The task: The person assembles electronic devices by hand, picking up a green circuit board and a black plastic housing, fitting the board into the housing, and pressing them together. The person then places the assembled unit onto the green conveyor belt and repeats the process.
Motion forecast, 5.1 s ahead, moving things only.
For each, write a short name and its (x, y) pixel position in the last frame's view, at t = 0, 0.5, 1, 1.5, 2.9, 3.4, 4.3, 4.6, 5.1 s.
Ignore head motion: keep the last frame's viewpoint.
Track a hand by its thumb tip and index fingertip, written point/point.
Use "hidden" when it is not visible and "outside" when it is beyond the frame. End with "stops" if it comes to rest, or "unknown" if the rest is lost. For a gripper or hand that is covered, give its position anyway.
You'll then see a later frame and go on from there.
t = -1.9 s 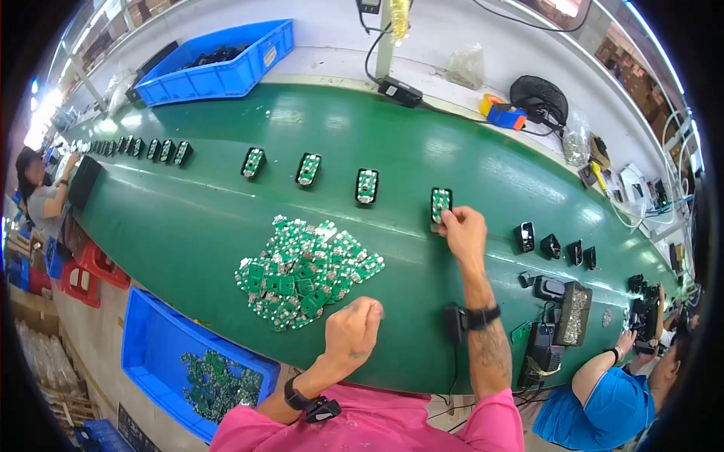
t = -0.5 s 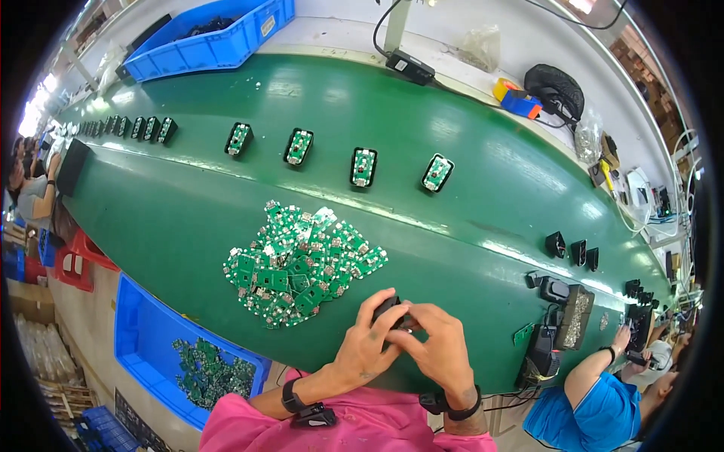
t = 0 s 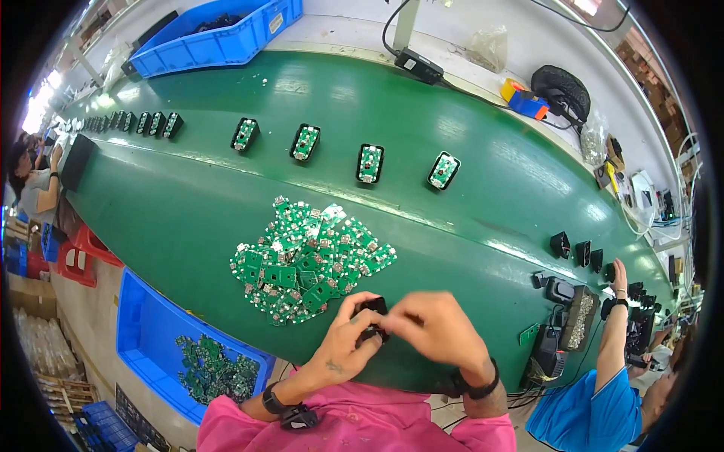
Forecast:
black plastic housing: (372, 318) (384, 320) (391, 301) (416, 313) (427, 322) (428, 321) (437, 320) (440, 319) (423, 323)
green circuit board: hidden (426, 238) (426, 312) (434, 329) (425, 332) (436, 329) (443, 332) (447, 331) (429, 331)
left hand: (380, 341)/(385, 323) (391, 332)/(391, 333) (401, 318)/(405, 315) (410, 330)/(420, 323) (415, 335)/(426, 302) (419, 340)/(427, 306) (418, 342)/(437, 314) (418, 341)/(443, 317) (409, 339)/(413, 301)
right hand: (390, 323)/(393, 318) (425, 243)/(440, 224) (428, 308)/(432, 298) (428, 315)/(431, 313) (422, 336)/(418, 326) (430, 336)/(432, 336) (433, 345)/(435, 348) (431, 341)/(434, 343) (420, 330)/(422, 326)

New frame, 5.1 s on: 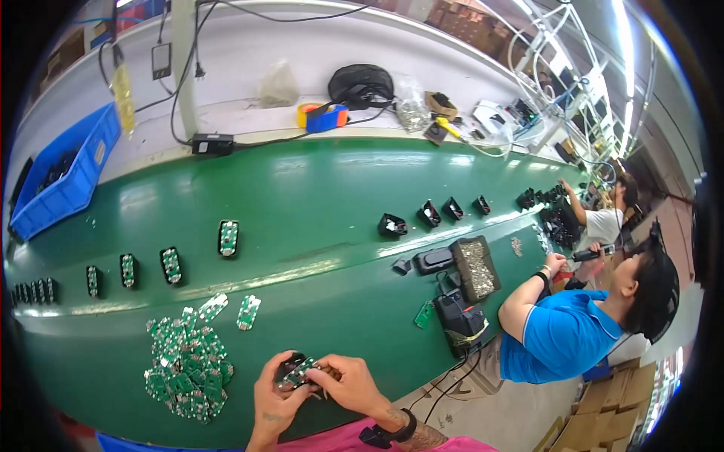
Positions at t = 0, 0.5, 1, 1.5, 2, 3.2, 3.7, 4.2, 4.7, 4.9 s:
black plastic housing: (292, 371) (297, 374) (297, 375) (274, 369) (269, 372) (239, 250) stops
green circuit board: (297, 375) (308, 377) (307, 381) (274, 371) (270, 375) (239, 249) stops
black plastic housing: (393, 226) (393, 226) (393, 226) (393, 226) (393, 226) (373, 229) (268, 369) (259, 382) stops
green circuit board: (248, 312) (248, 312) (248, 312) (248, 312) (248, 312) (248, 312) (248, 312) (248, 312) (257, 306) (280, 322)
left hand: (308, 384)/(289, 353) (305, 381)/(288, 356) (285, 382)/(272, 354) (295, 372)/(288, 352) (294, 371)/(290, 354) (301, 370)/(285, 350) (303, 378)/(270, 353) (290, 388)/(281, 376) (294, 397)/(286, 378) (292, 391)/(285, 382)
right hand: (309, 373)/(312, 368) (310, 372)/(312, 374) (303, 381)/(310, 386) (308, 372)/(321, 377) (305, 371)/(297, 346) (383, 238)/(382, 217) (294, 386)/(288, 359) (275, 373)/(270, 362) (259, 307)/(263, 284) (280, 324)/(284, 308)

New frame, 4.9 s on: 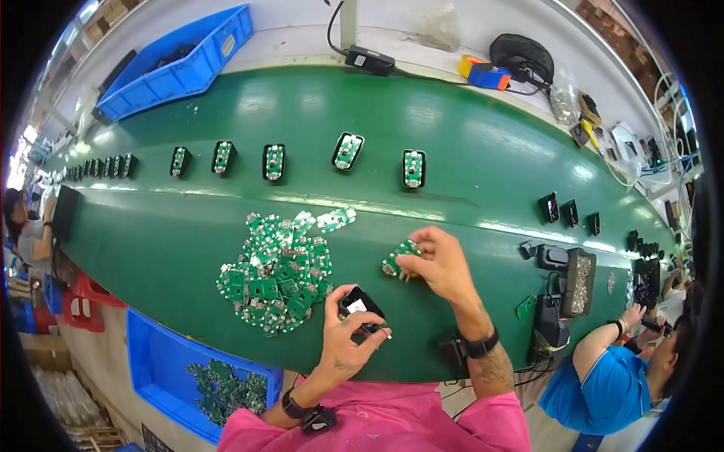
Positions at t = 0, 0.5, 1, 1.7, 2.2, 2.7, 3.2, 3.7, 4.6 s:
black plastic housing: (361, 312) (377, 307) (395, 314) (408, 311) (411, 310) (411, 317) (401, 305) (407, 315) (412, 313)
green circuit board: (402, 258) (402, 320) (406, 317) (402, 321) (414, 318) (412, 326) (404, 313) (409, 321) (411, 313)
left hand: (378, 331)/(377, 320) (391, 326)/(393, 318) (412, 341)/(392, 284) (405, 326)/(408, 287) (404, 327)/(410, 287) (402, 335)/(421, 297) (395, 324)/(392, 286) (398, 333)/(400, 293) (404, 319)/(410, 295)
right hand: (399, 260)/(408, 245) (413, 316)/(418, 306) (418, 317)/(424, 314) (417, 322)/(409, 316) (421, 328)/(424, 327) (424, 335)/(427, 334) (419, 313)/(423, 311) (409, 327)/(408, 332) (416, 318)/(424, 328)

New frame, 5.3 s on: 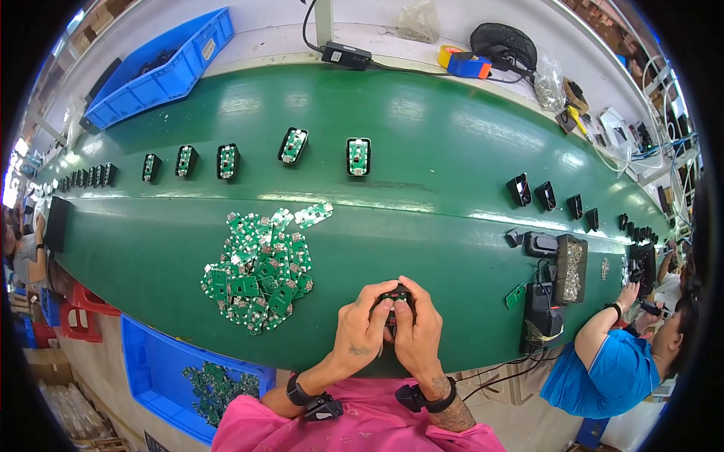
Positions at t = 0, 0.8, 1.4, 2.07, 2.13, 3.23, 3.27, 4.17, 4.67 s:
black plastic housing: (395, 308) (411, 158) stops
green circuit board: (395, 307) (411, 157) stops
pile of green circuit boards: (258, 271) (258, 271) (266, 262) (446, 292) (465, 294) (482, 292) (482, 291) (488, 292) (488, 292)
black plastic housing: (519, 190) (519, 190) (519, 190) (519, 190) (519, 190) (519, 190) (519, 190) (433, 331) (423, 348)
left hand: (388, 301)/(391, 284) (293, 322)/(285, 306) (285, 319)/(245, 247) (445, 340)/(458, 274) (452, 339)/(467, 274) (505, 246)/(484, 182) (509, 229)/(489, 171) (424, 362)/(424, 312) (410, 368)/(414, 336)
right hand: (399, 303)/(404, 280) (417, 155)/(426, 149) (252, 290)/(248, 231) (442, 306)/(460, 260) (455, 306)/(474, 262) (446, 334)/(486, 302) (447, 334)/(488, 302) (500, 336)/(515, 323) (429, 345)/(439, 333)

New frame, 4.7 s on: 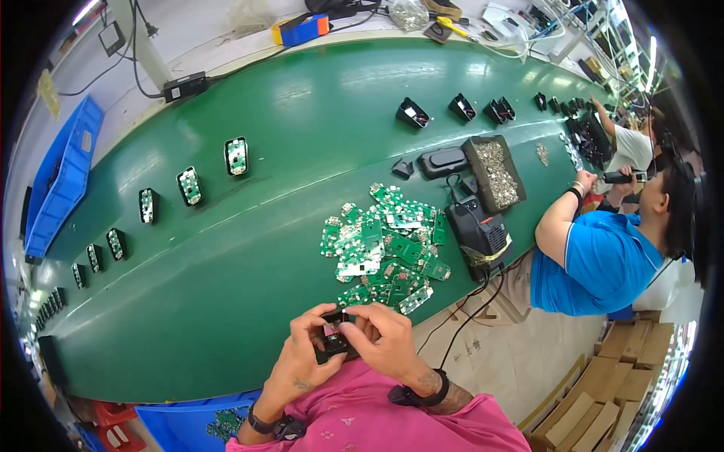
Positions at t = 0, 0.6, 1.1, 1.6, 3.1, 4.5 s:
black plastic housing: (334, 334) (339, 329) (351, 318) (333, 309) (315, 293) (306, 291)
green circuit board: (415, 299) (415, 299) (440, 296) (350, 313) (320, 302) (315, 305)
left hand: (345, 354)/(326, 323) (349, 354)/(356, 339) (361, 333)/(366, 332) (346, 317)/(348, 309) (325, 313)/(313, 276) (320, 313)/(309, 278)
right hand: (346, 327)/(351, 310) (355, 358)/(360, 341) (437, 314)/(446, 296) (368, 321)/(367, 310) (339, 310)/(340, 310) (329, 311)/(335, 307)

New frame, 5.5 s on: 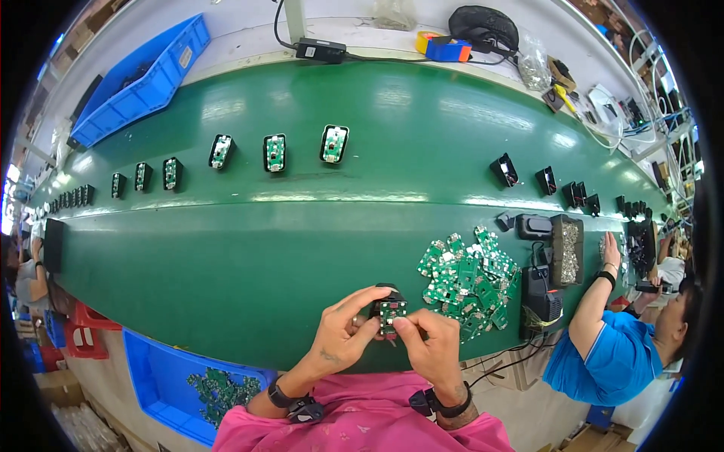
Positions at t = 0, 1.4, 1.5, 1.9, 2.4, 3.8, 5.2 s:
black plastic housing: (388, 311) (393, 194) (387, 162) (380, 149) stops
green circuit board: (390, 316) (393, 194) (387, 161) (380, 147) stops
black plastic housing: (505, 171) (505, 171) (505, 171) (505, 171) (498, 166) (394, 293) (396, 302)
green circuit board: hidden hidden (465, 273) (464, 272) (486, 311) (414, 325) (407, 301)
left hand: (374, 320)/(384, 291) (387, 186)/(390, 173) (382, 157)/(384, 145) (457, 175)/(447, 136) (495, 182)/(487, 145) (402, 312)/(402, 293) (401, 313)/(406, 288)
right hand: (395, 321)/(402, 330) (435, 303)/(443, 294) (457, 294)/(465, 290) (461, 286)/(468, 290) (493, 325)/(492, 327) (400, 323)/(403, 305) (414, 305)/(414, 292)

